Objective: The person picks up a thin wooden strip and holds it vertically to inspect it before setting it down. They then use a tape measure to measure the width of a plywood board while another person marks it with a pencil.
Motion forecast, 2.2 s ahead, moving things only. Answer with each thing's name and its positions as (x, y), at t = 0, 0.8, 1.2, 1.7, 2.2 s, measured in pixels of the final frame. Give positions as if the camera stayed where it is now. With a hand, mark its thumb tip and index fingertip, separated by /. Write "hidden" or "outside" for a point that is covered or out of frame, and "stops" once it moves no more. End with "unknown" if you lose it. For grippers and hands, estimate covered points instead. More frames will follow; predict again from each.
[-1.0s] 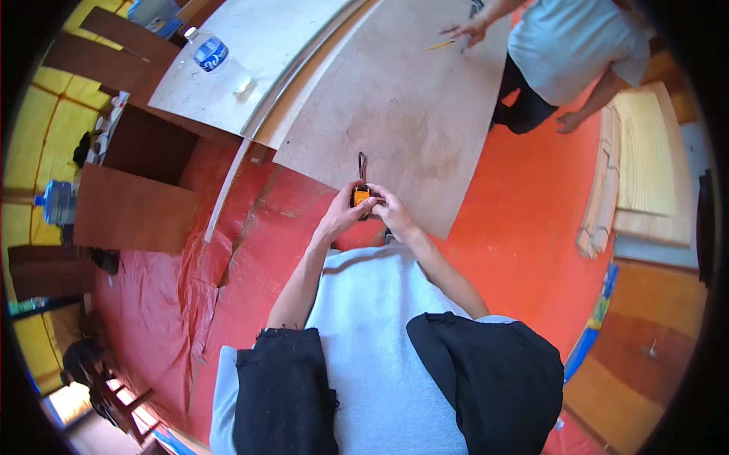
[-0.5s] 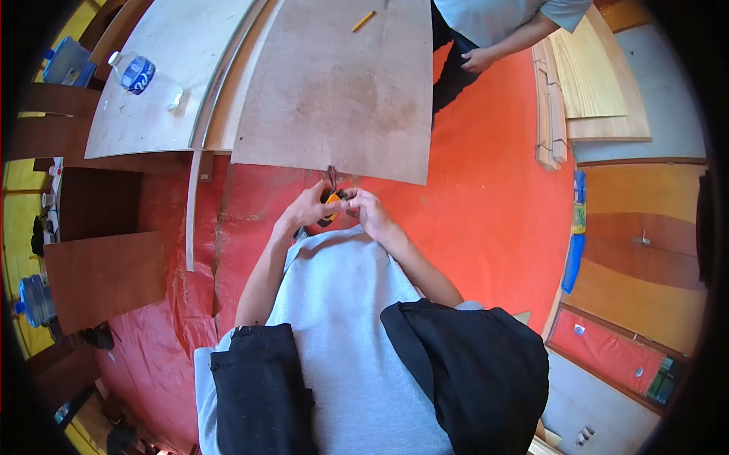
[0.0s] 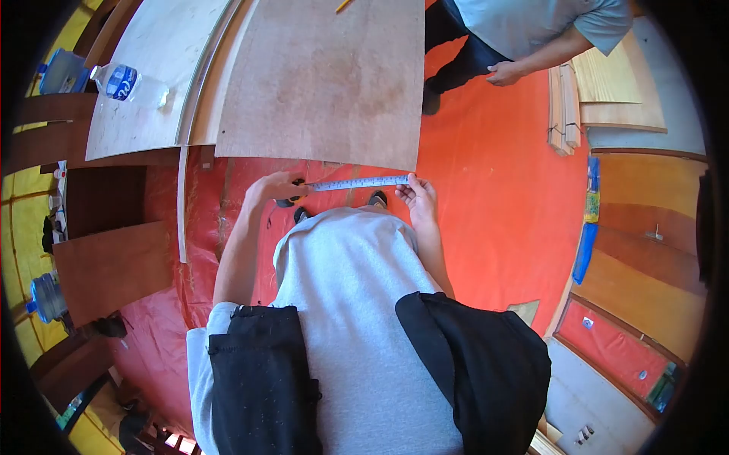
orange and black tape measure: (289, 192) (207, 168) (206, 166) (204, 161) (199, 164)
left hand: (311, 191)/(300, 189) (213, 164)/(215, 161) stops

